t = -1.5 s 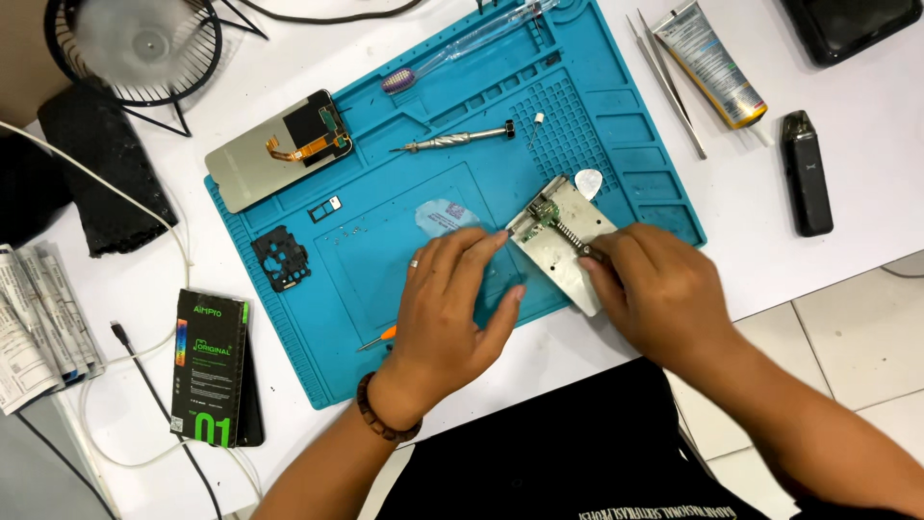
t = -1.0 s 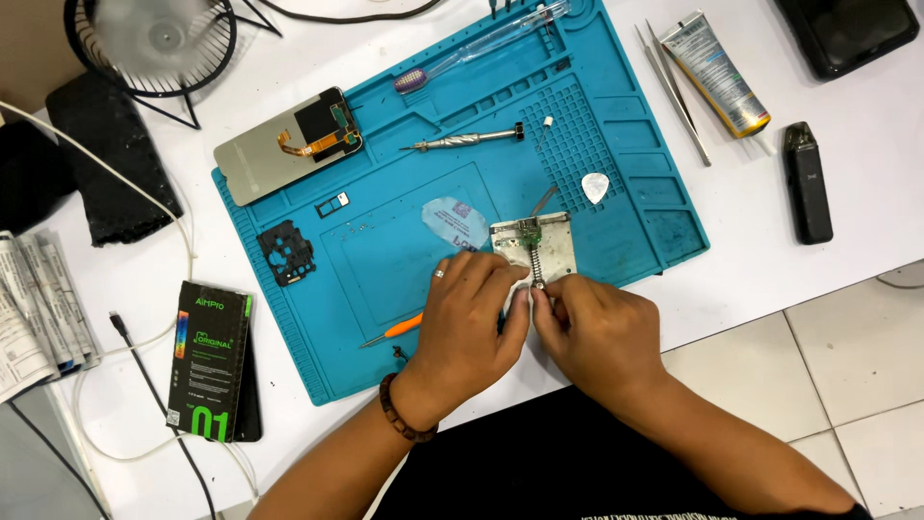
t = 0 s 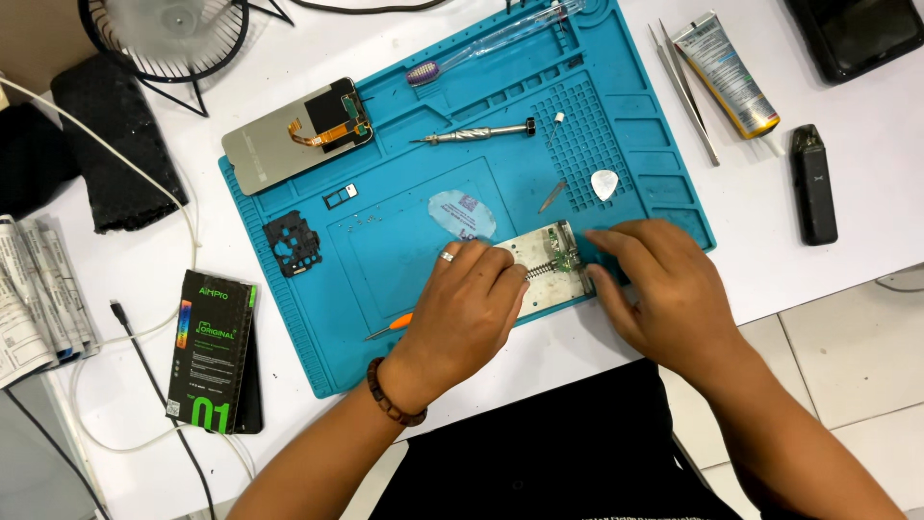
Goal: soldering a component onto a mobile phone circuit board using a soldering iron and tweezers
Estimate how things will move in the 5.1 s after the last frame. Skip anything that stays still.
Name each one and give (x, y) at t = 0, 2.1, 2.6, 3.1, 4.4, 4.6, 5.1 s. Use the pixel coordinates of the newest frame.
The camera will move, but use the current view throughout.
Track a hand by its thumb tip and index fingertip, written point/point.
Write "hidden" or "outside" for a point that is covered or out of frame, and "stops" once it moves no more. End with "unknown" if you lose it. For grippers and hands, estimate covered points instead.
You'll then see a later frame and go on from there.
metal PCB holder with green circuit board: (540, 273) hidden (561, 264) (570, 279) (585, 259) (590, 253) (596, 245)
green and black soldering iron: hidden hidden hidden hidden (753, 267) (751, 259) (738, 246)
right hand: (593, 261)/(592, 238) outside outside unknown

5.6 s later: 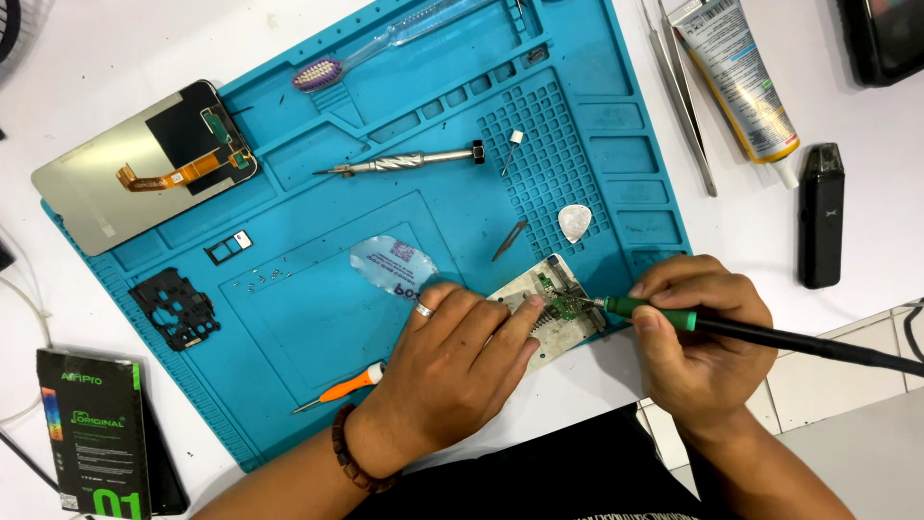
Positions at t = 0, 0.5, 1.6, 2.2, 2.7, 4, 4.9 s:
left hand: (535, 340)/(537, 301) (534, 339)/(539, 298) (543, 307)/(536, 272) (536, 298)/(535, 273) stops

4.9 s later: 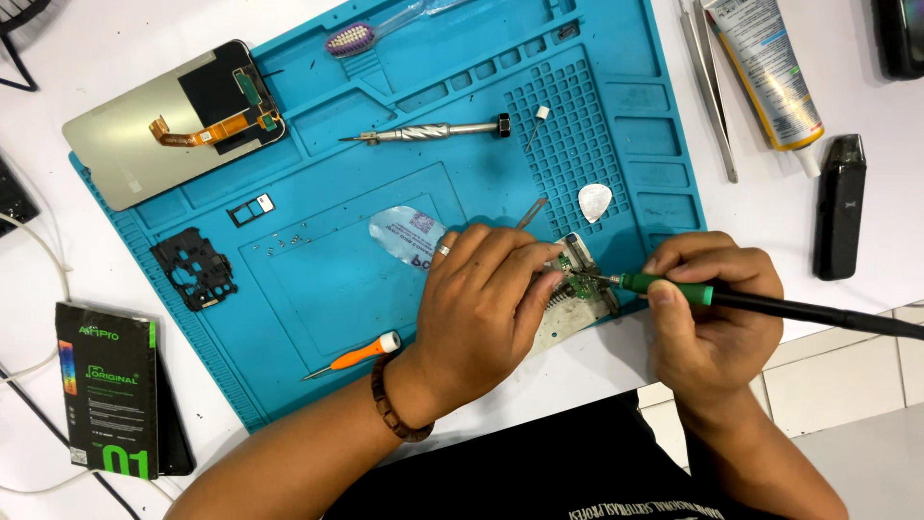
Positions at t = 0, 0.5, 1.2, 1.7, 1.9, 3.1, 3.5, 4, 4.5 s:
green and black soldering iron: (731, 299) (728, 310) (727, 315) (728, 306) (726, 315) (712, 342) (720, 327) (722, 321) (725, 328)
right hand: (665, 277)/(687, 277) (656, 283)/(684, 284) (653, 290)/(680, 288) (657, 284)/(681, 284) (652, 288)/(680, 287) (640, 307)/(676, 306) (651, 298)/(682, 295) (656, 296)/(685, 293) (656, 304)/(680, 303)

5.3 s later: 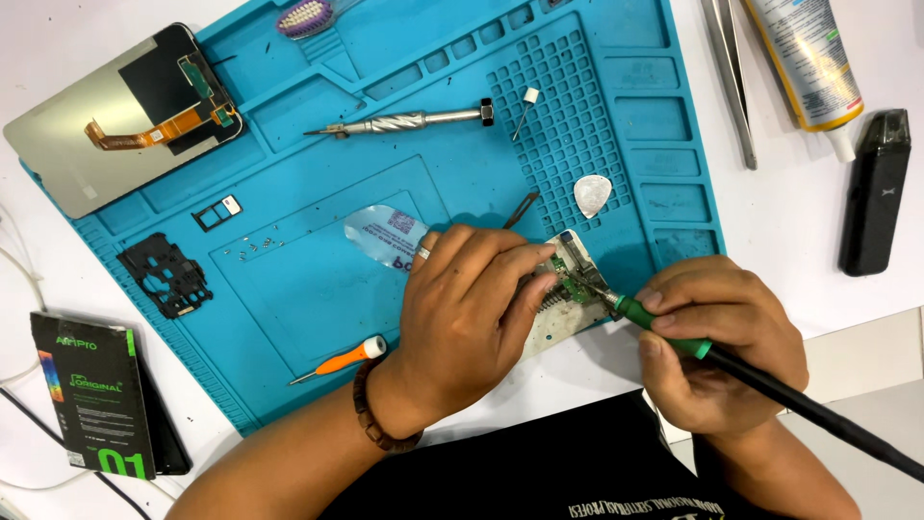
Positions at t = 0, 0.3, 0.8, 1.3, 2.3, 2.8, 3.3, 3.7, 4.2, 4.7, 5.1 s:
green and black soldering iron: (725, 360) (723, 361) (725, 361) (729, 352) (731, 338) (726, 346) (717, 367) (715, 366) (716, 365) (724, 361) (713, 365)

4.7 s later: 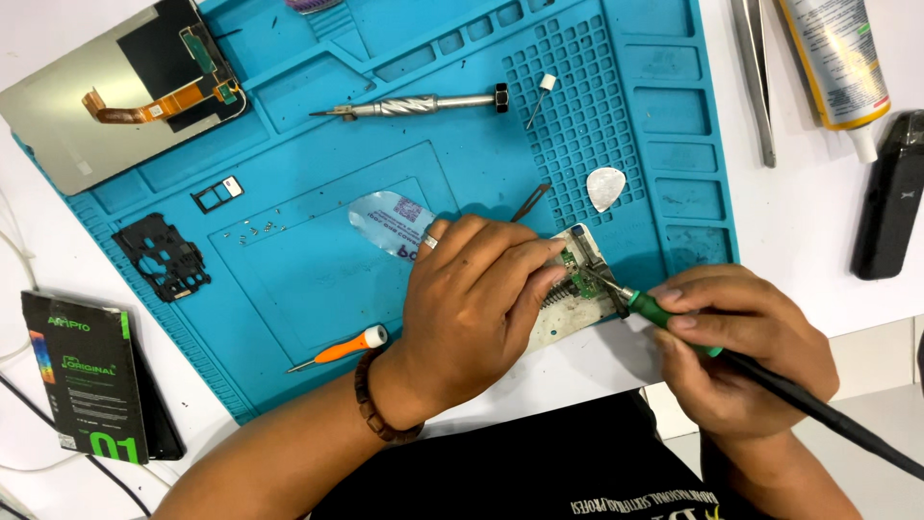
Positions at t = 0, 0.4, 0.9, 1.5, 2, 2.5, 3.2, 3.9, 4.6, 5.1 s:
metal PCB holder with green circuit board: (564, 287) (565, 288) (566, 290) (566, 288) (566, 286) (567, 287) (566, 287) (570, 283) (574, 270) (574, 271)
green and black soldering iron: (736, 361) (724, 365) (699, 389) (719, 383) (725, 367) (706, 384) (728, 366) (746, 362) (754, 329) (752, 325)
right hand: (659, 329)/(676, 328) (653, 327)/(667, 330) (636, 339)/(658, 339) (652, 343)/(677, 338) (649, 329)/(668, 329) (639, 342)/(665, 335) (653, 330)/(671, 330) (669, 334)/(691, 326) (683, 313)/(703, 296) (683, 309)/(700, 295)

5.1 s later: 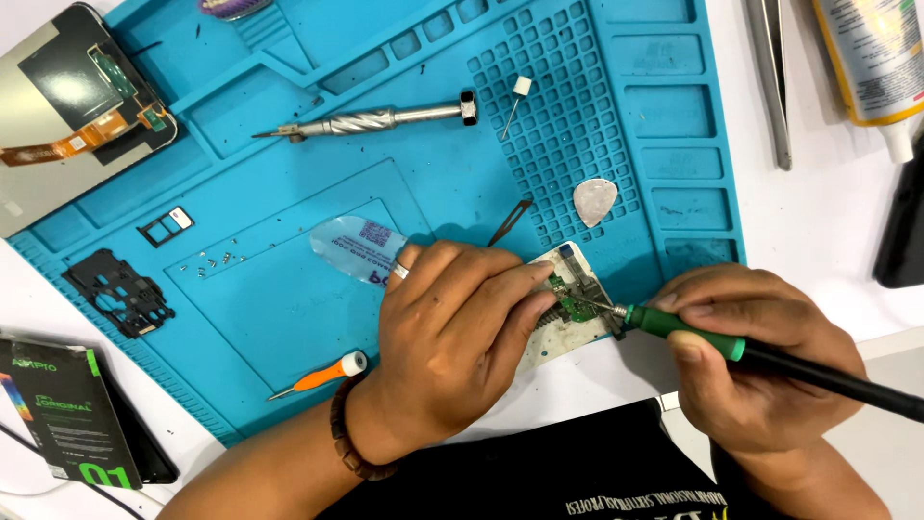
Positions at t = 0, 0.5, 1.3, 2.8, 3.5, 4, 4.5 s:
green and black soldering iron: (759, 355) (756, 359) (756, 386) (680, 433) (698, 431) (691, 428) (701, 434)
right hand: (682, 335)/(702, 317) (672, 331)/(697, 315) (673, 353)/(699, 343) (620, 388)/(649, 378) (630, 388)/(664, 388) (625, 386)/(655, 385) (629, 388)/(665, 387)

